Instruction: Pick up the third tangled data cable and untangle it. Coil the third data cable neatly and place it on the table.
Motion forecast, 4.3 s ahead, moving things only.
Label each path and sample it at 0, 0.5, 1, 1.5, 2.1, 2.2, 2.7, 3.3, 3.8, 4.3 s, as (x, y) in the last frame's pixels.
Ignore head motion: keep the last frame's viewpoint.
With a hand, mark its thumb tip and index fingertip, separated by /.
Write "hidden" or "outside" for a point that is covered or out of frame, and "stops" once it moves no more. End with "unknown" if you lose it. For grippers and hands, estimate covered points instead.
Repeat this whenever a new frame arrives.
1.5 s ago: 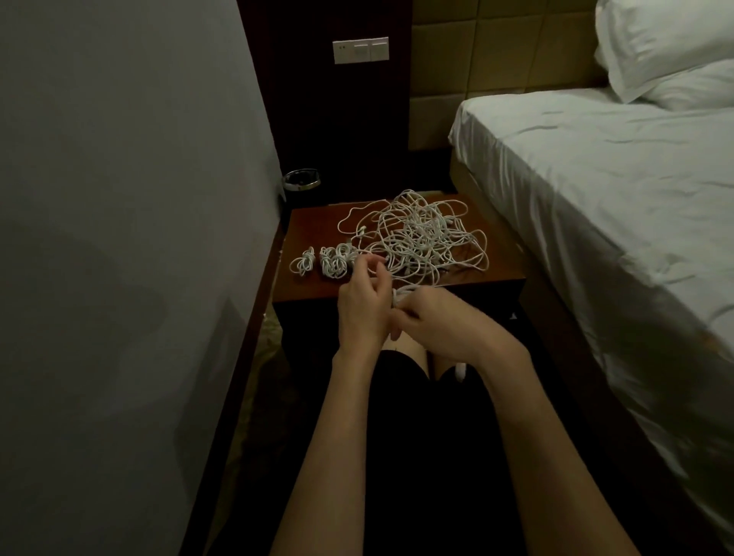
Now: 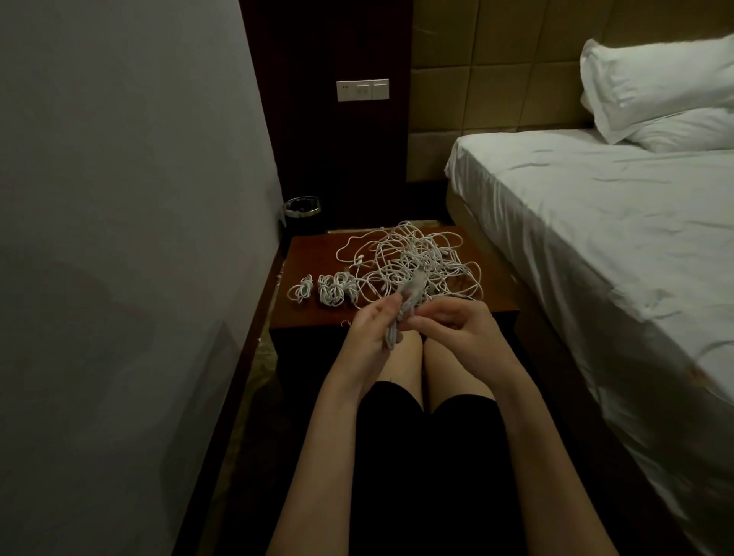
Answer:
coiled white data cable: (405, 307) (407, 303) (426, 315) (410, 304) (426, 307) (416, 300) (371, 293) (295, 266) (287, 276) (304, 279)
left hand: (398, 293)/(420, 295) (416, 293)/(411, 285) (418, 298)/(433, 285) (403, 290)/(399, 282) (421, 307)/(417, 284) (411, 304)/(404, 284) (370, 300)/(355, 284) (297, 273)/(282, 264) (289, 281)/(276, 274) (300, 285)/(295, 284)
right hand: (410, 321)/(403, 316) (420, 302)/(416, 325) (435, 290)/(428, 307) (432, 284)/(427, 284) (439, 279)/(445, 272) (435, 278)/(444, 271) (377, 302)/(382, 289) (307, 278)/(304, 274) (301, 292)/(295, 281) (322, 290)/(310, 282)

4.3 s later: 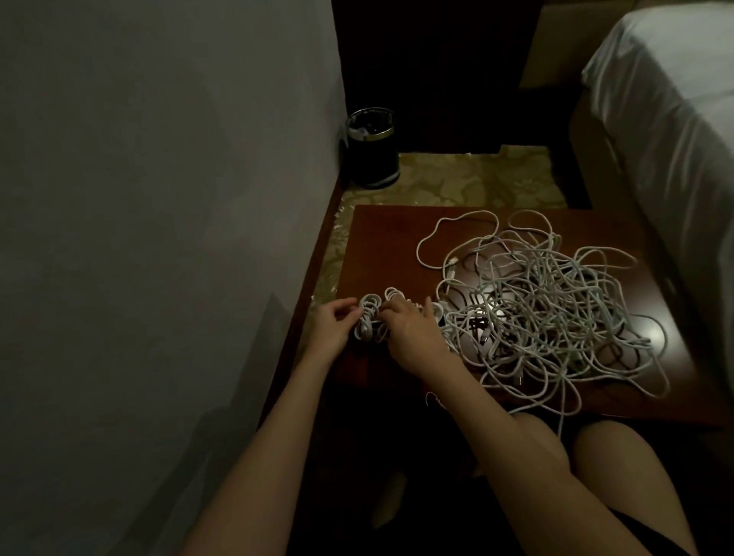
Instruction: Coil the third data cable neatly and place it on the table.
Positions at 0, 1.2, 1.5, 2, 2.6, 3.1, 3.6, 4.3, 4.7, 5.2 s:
long white data cable: hidden (526, 232) (557, 166) (540, 206) (536, 209) (703, 57) (595, 219) (586, 225) (610, 192) (712, 116)
left hand: (362, 310)/(355, 300) (535, 271)/(523, 253) (508, 263)/(514, 277) (530, 229)/(547, 238) (525, 230)/(545, 246) (530, 272)/(535, 284) (537, 238)/(546, 253) (543, 215)/(554, 215) (544, 223)/(544, 206) (545, 251)/(555, 261)
right hand: (394, 330)/(378, 308) (536, 207)/(531, 224) (630, 107)/(626, 125) (536, 233)/(527, 238) (525, 223)/(515, 222) outside/(707, 50) (559, 231)/(556, 247) (552, 239)/(553, 269) (565, 199)/(547, 217) (671, 111)/(651, 132)

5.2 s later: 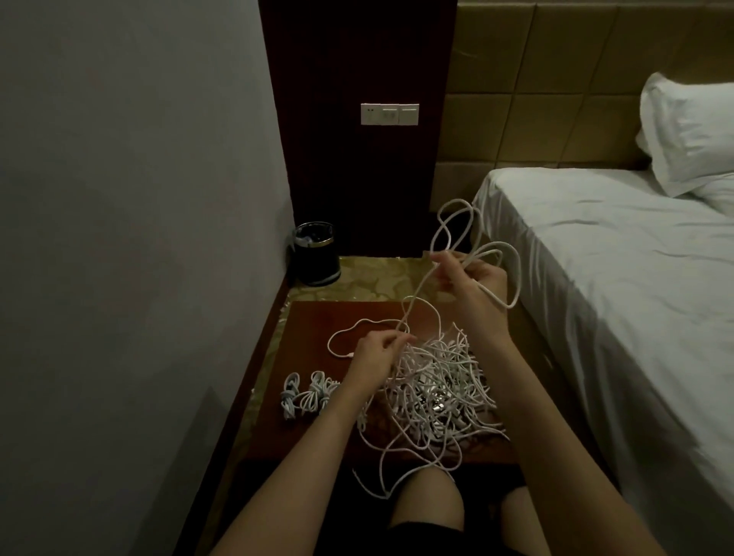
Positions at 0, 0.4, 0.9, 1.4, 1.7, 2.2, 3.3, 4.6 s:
long white data cable: (468, 254) (445, 303) (452, 296) (463, 293) (491, 261) (477, 293) (520, 265) (497, 264)
left hand: (410, 331)/(419, 338) (409, 295)/(415, 307) (422, 316)/(424, 301) (416, 330)/(409, 322) (395, 344)/(392, 340) (386, 317)/(401, 308) (422, 343)/(426, 354) (418, 297)/(434, 302)
right hand: (438, 254)/(430, 264) (420, 297)/(413, 312) (433, 289)/(424, 303) (454, 283)/(443, 297) (489, 247)/(473, 262) (467, 286)/(453, 296) (507, 250)/(502, 251) (477, 259)/(474, 256)

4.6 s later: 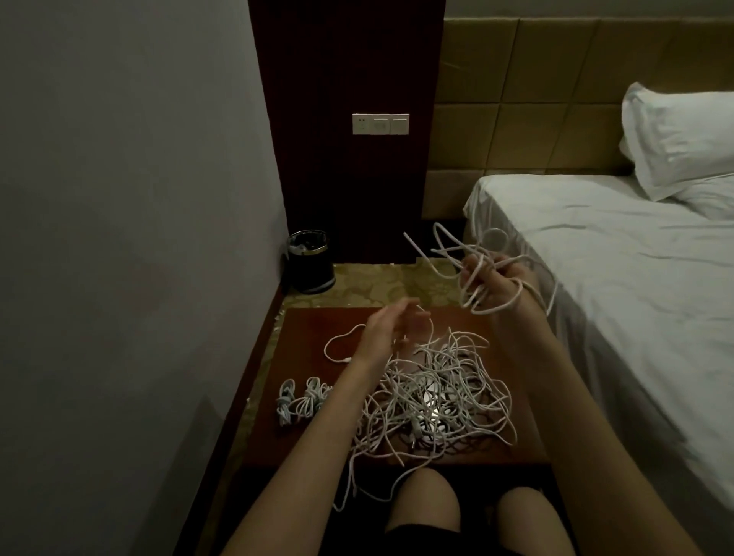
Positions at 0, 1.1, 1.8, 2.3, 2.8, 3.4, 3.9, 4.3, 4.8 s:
long white data cable: (486, 266) (418, 439) (420, 494) outside outside outside outside outside outside
left hand: (411, 300)/(426, 305) (427, 413)/(436, 436) (402, 439)/(426, 488) (385, 510)/outside (389, 529)/outside (391, 540)/outside (378, 531)/outside outside outside
right hand: (466, 262)/(464, 259) (449, 398)/(434, 377) (431, 493)/(424, 496) outside outside outside outside outside outside

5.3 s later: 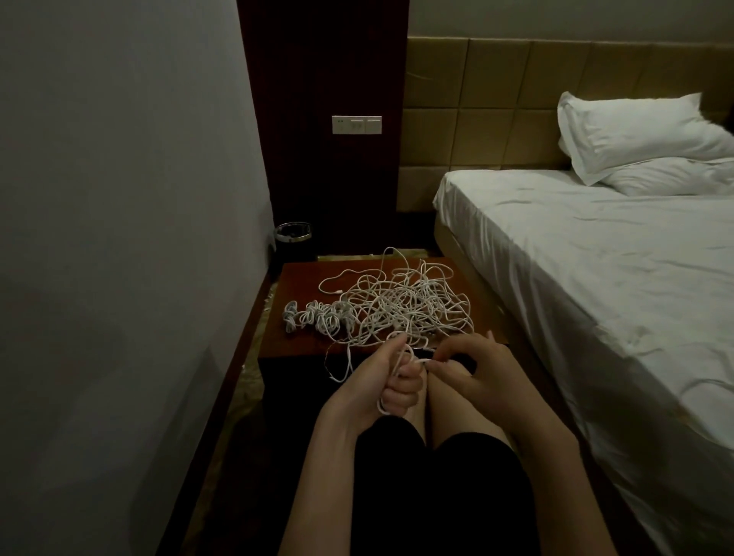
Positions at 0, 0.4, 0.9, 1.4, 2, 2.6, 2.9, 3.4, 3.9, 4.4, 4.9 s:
long white data cable: (396, 375) (388, 363) (396, 367) (388, 360) (370, 364) (399, 379) (397, 379) (378, 368) (390, 367) (384, 355) (387, 346)
left hand: (409, 330)/(403, 371) (388, 316)/(393, 356) (393, 322)/(425, 350) (379, 317)/(391, 351) (356, 312)/(367, 342) (411, 341)/(432, 371) (411, 344)/(430, 368) (387, 331)/(382, 358) (391, 318)/(391, 357) (383, 322)/(387, 344) (368, 310)/(383, 327)
right hand: (426, 366)/(432, 366) (437, 345)/(440, 347) (394, 353)/(390, 348) (391, 368)/(395, 368) (414, 390)/(414, 396) (411, 385)/(421, 370) (439, 373)/(434, 367) (452, 352)/(448, 370) (431, 334)/(413, 352) (409, 349)/(401, 353) (422, 357)/(420, 352)

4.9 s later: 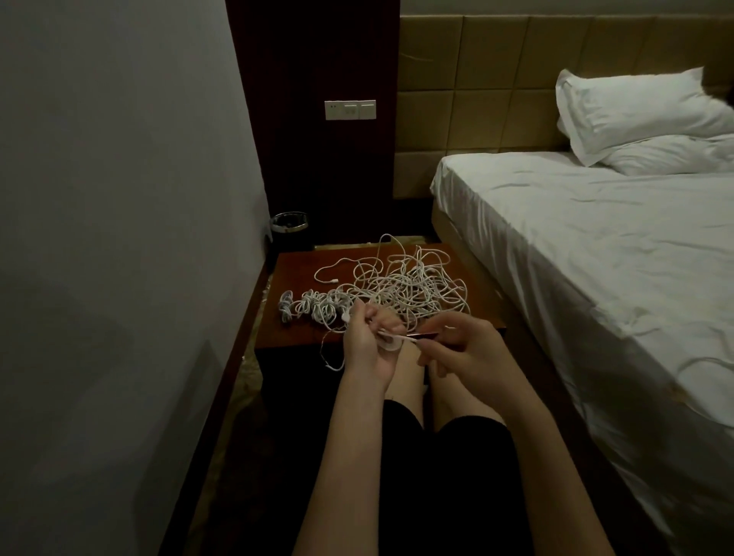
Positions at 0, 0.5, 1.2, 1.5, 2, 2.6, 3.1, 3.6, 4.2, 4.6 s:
long white data cable: (380, 332) (389, 339) (385, 354) (395, 356) (395, 344) (371, 338) (386, 350) (393, 356) (393, 352) (373, 349)
left hand: (360, 297)/(375, 313) (385, 298)/(395, 328) (400, 319)/(424, 343) (405, 311)/(406, 350) (405, 298)/(419, 338) (357, 295)/(374, 320) (382, 301)/(392, 336) (404, 321)/(412, 346) (405, 302)/(414, 345) (368, 309)/(382, 338)
right hand: (415, 342)/(412, 337) (409, 360)/(424, 365) (452, 340)/(448, 339) (425, 322)/(418, 333) (407, 319)/(397, 325) (377, 360)/(391, 366) (399, 375)/(399, 372) (429, 353)/(426, 352) (424, 332)/(419, 333) (387, 354)/(383, 346)

